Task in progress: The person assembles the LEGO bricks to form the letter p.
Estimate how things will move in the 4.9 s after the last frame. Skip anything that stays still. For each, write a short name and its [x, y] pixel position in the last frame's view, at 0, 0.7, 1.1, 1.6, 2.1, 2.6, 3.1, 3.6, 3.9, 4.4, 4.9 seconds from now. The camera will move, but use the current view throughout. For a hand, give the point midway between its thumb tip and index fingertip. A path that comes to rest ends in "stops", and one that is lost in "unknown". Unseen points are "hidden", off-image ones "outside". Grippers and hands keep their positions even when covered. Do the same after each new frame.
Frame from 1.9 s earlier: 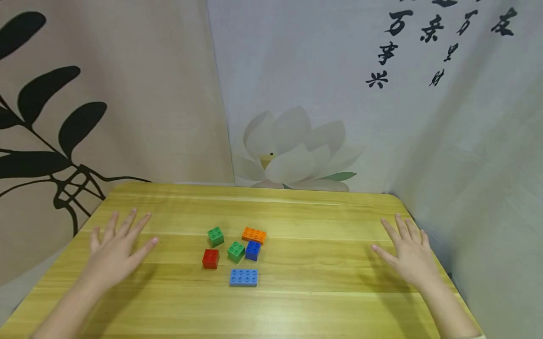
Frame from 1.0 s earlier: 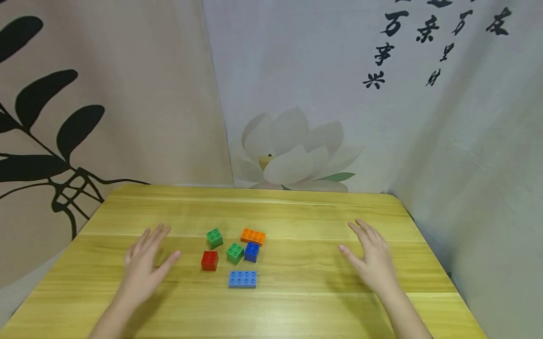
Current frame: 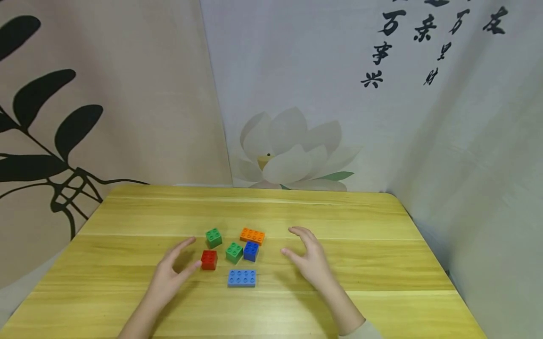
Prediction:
red square LEGO brick: [209, 260] [209, 260] [209, 260] [209, 260] [210, 260] [210, 259] [215, 256] [232, 259] [242, 258] [259, 256] [272, 254]
dark blue square LEGO brick: [251, 251] [251, 251] [251, 251] [251, 251] [251, 251] [256, 251] [268, 253] [280, 256] [285, 258] [292, 261] [297, 264]
left hand: [193, 250] [199, 256] [200, 258] [200, 259] [201, 259] [201, 258] [207, 255] [223, 256] [234, 256] [251, 253] [264, 251]
right hand: [280, 239] [261, 245] [253, 249] [249, 249] [249, 250] [254, 251] [267, 252] [279, 255] [284, 257] [292, 259] [296, 262]

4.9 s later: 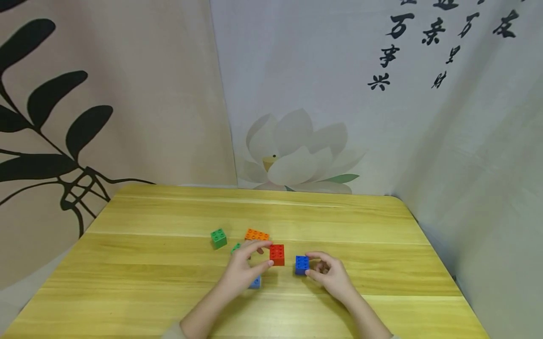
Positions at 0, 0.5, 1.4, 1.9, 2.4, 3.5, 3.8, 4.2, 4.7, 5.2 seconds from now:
red square LEGO brick: [277, 255] [289, 257] [304, 258] [309, 261] stops
dark blue square LEGO brick: [302, 266] [306, 268] [308, 271] stops
left hand: [269, 252] [281, 254] [296, 256] [300, 257] [303, 258] [305, 261] [304, 260] [304, 259] [301, 258] [283, 262]

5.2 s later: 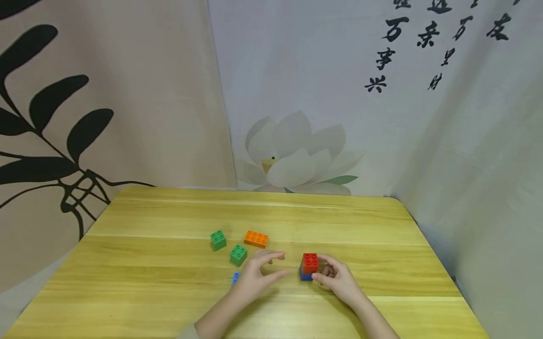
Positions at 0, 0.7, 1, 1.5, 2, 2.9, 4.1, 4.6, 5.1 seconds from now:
light blue long LEGO brick: [236, 279] [236, 279] [236, 279] [236, 279] [248, 281] [255, 276] [290, 253] [304, 252] [314, 256]
left hand: [281, 263] [248, 270] [240, 271] [236, 276] [235, 279] [243, 276] [278, 253] [292, 251] [302, 254]

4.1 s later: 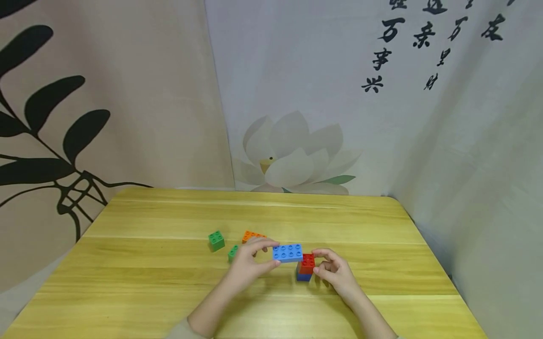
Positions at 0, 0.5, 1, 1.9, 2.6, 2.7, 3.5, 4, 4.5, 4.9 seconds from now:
light blue long LEGO brick: [288, 253] [302, 251] [312, 256] [316, 258] stops
left hand: [276, 253] [290, 251] [300, 254] stops

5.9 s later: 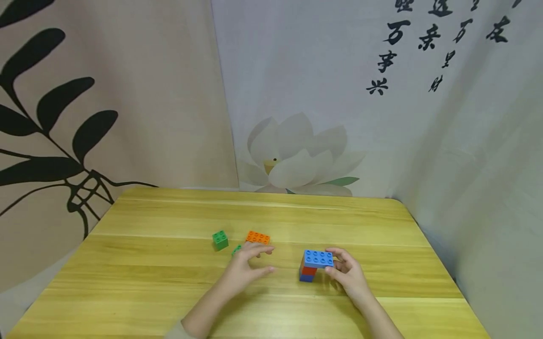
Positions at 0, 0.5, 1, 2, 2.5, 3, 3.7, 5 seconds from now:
green square LEGO brick: [236, 250] [236, 250] [236, 250] [243, 259] [246, 262] [245, 260] [257, 255] [289, 244]
left hand: [270, 258] [243, 252] [236, 257] [238, 256] [238, 258] [238, 256] [249, 252] [282, 242]

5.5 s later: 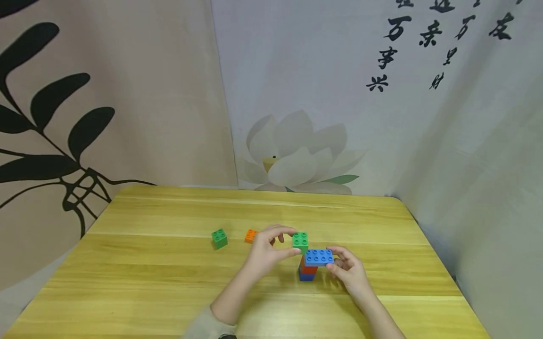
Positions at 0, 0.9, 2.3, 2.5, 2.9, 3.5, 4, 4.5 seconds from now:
green square LEGO brick: [300, 242] [313, 246] [315, 249] stops
left hand: [295, 241] [309, 243] [310, 249] [309, 250] [309, 250] [309, 248] [291, 244] [266, 240]

